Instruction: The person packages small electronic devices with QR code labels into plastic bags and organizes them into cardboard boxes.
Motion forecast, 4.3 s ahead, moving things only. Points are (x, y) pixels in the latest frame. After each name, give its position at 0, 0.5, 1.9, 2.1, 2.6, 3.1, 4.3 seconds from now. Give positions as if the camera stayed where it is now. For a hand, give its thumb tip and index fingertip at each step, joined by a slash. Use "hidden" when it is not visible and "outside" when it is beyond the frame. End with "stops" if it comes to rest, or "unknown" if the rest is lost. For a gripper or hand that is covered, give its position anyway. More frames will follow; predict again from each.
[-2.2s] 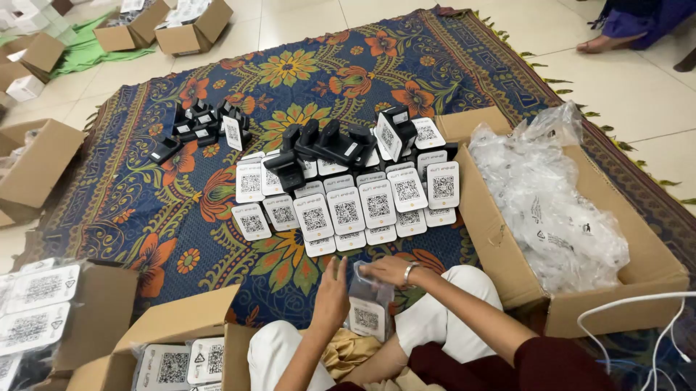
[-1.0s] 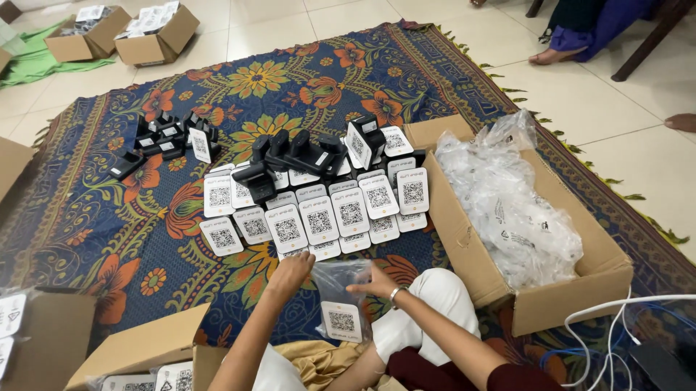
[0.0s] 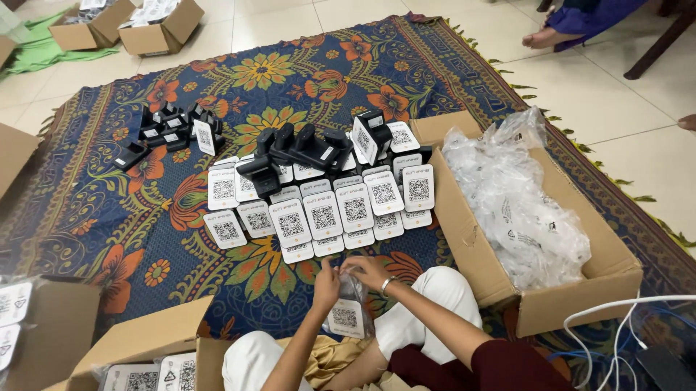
bagged QR code device: (346, 314) (355, 311) outside outside outside outside hidden
left hand: (339, 268)/(334, 259) (360, 298)/(348, 289) outside outside outside outside (486, 246)/(487, 235)
right hand: (347, 273)/(342, 269) (362, 264)/(365, 258) outside/(107, 390) outside outside outside (501, 224)/(515, 206)

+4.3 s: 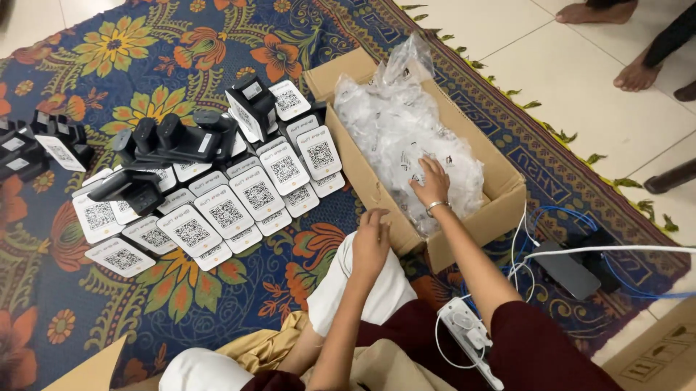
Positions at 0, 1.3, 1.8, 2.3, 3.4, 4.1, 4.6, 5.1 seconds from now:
clear plastic bag: (433, 174) (261, 229) (248, 247) (174, 316) (197, 315) (245, 317) (189, 318) (200, 325)
left hand: (388, 224)/(388, 212) (205, 261)/(222, 251) (187, 289)/(206, 274) (127, 368)/(139, 347) (121, 337)/(87, 343) (257, 305)/(240, 301) (152, 351)/(150, 350) (162, 336)/(163, 328)
right hand: (410, 183)/(419, 161) (369, 211)/(363, 201) (317, 248)/(320, 248) (250, 289)/(247, 295) (264, 294)/(269, 243) (244, 325)/(233, 282) (139, 270)/(133, 245) (106, 182)/(124, 180)

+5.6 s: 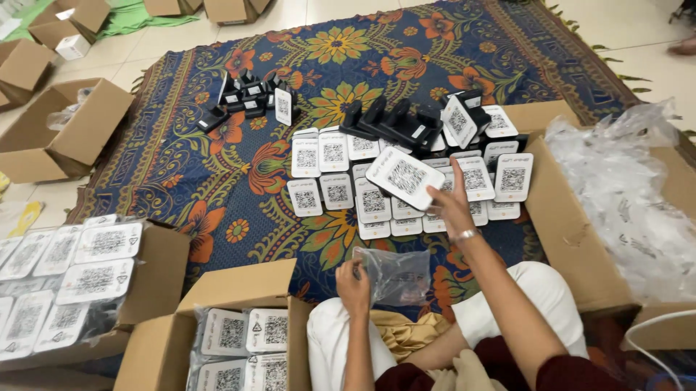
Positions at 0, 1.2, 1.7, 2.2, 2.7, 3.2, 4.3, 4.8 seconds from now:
black QR code device: (405, 178) (473, 278) (456, 282) (442, 274) (432, 265) (449, 271) (421, 297) (425, 312)
clear plastic bag: (394, 276) (442, 313) (435, 318) (444, 303) (412, 279) (464, 288) (426, 299) (428, 299)
left hand: (359, 266)/(359, 261) (430, 258)/(442, 239) (409, 270)/(416, 246) (427, 282)/(431, 247) (484, 304)/(496, 269) (523, 349)/(545, 323) (429, 290)/(402, 275) (418, 290)/(401, 283)
right hand: (428, 187)/(452, 160) (516, 278)/(494, 256) (493, 280)/(473, 261) (473, 274)/(460, 262) (454, 271)/(449, 264) (478, 302)/(467, 288) (428, 287)/(431, 280) (421, 272)/(419, 267)

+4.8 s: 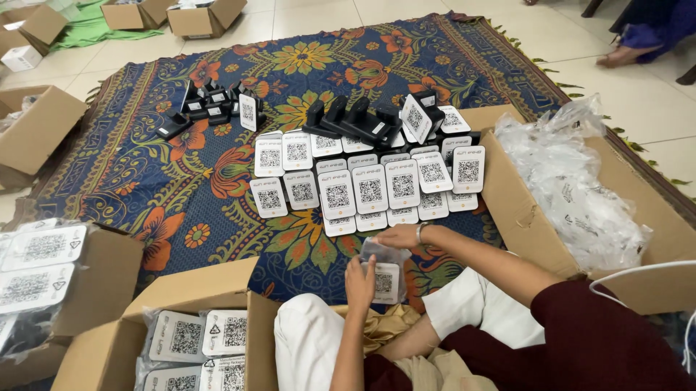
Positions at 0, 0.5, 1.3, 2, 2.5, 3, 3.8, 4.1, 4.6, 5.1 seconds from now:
black QR code device: (384, 282) (382, 283) (390, 277) (383, 277) (389, 277) (390, 276) (398, 286) (399, 290) (393, 253) (361, 278)
clear plastic bag: (386, 269) (387, 271) (391, 259) (377, 260) (386, 265) (388, 267) (397, 278) (399, 288) (393, 251) (355, 277)
left hand: (374, 258)/(360, 255) (368, 260)/(378, 246) (362, 237)/(364, 237) (341, 230)/(344, 227) (373, 242)/(373, 246) (370, 246)/(357, 227) (405, 270)/(400, 243) (405, 277)/(394, 262) (369, 262)/(370, 258) (370, 297)/(349, 281)
right hand: (379, 245)/(379, 243) (420, 256)/(410, 255) (413, 214)/(407, 214) (368, 251)/(371, 241) (375, 243)/(369, 216) (373, 254)/(364, 237) (393, 247)/(387, 242) (406, 264)/(394, 274) (415, 286)/(422, 269) (380, 286)/(374, 253)

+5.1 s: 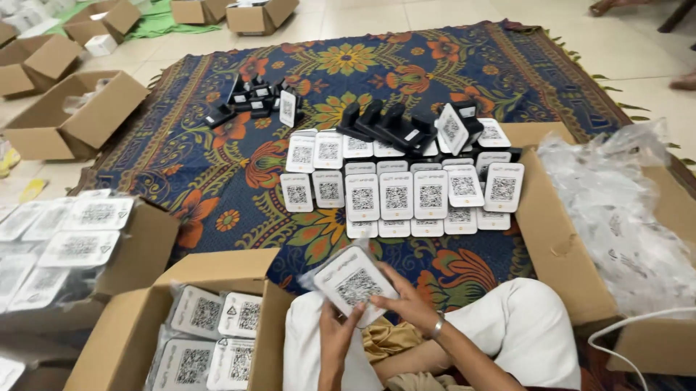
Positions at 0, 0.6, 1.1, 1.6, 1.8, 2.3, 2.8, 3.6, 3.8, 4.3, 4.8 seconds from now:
black QR code device: (356, 285) outside outside outside outside hidden hidden hidden hidden hidden hidden
clear plastic bag: (350, 282) outside outside outside outside hidden hidden hidden hidden hidden hidden
clear plastic bag: hidden hidden hidden hidden hidden hidden hidden (598, 291) (603, 268) (427, 264) (420, 270)
left hand: (362, 304)/(345, 286) outside outside outside outside (339, 258)/(333, 239) (559, 239)/(556, 231) (497, 243)/(498, 241) (462, 244)/(463, 241) (384, 259)/(395, 260) (394, 263)/(406, 274)
right hand: (373, 295)/(372, 261) (237, 337)/(233, 333) (227, 342)/(225, 341) (228, 344)/(230, 343) (230, 345)/(232, 342) (340, 297)/(325, 266) (605, 243)/(638, 212) (586, 296)/(579, 289) (592, 258)/(591, 254) (416, 263)/(425, 258) (443, 269)/(444, 257)

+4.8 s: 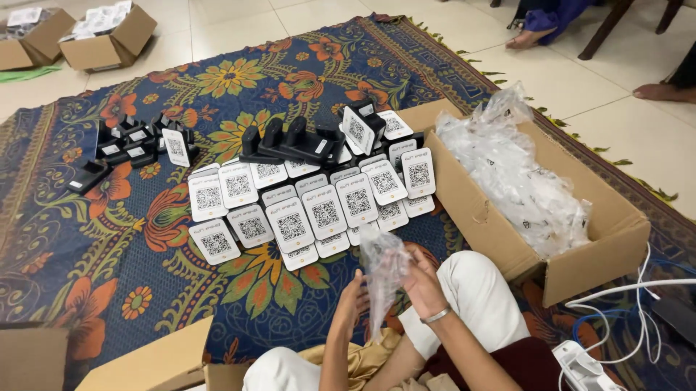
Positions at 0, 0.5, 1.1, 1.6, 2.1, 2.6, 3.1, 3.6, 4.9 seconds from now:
clear plastic bag: (383, 272) (361, 276) (372, 277) (383, 279) (378, 265) (380, 287) (333, 276) (340, 266) (368, 273)
left hand: (355, 272)/(368, 276) (324, 270)/(328, 275) (337, 270)/(341, 278) (354, 279)/(364, 291) (324, 273)/(323, 281) (369, 285)/(366, 270) (295, 270)/(300, 268) (293, 270)/(297, 261) (318, 263)/(318, 256)
right hand: (403, 264)/(401, 252) (419, 254)/(419, 250) (404, 263)/(405, 260) (418, 257)/(418, 254) (428, 253)/(429, 252) (391, 276)/(387, 273) (391, 270)/(387, 260) (392, 260)/(395, 254) (408, 258)/(386, 258)

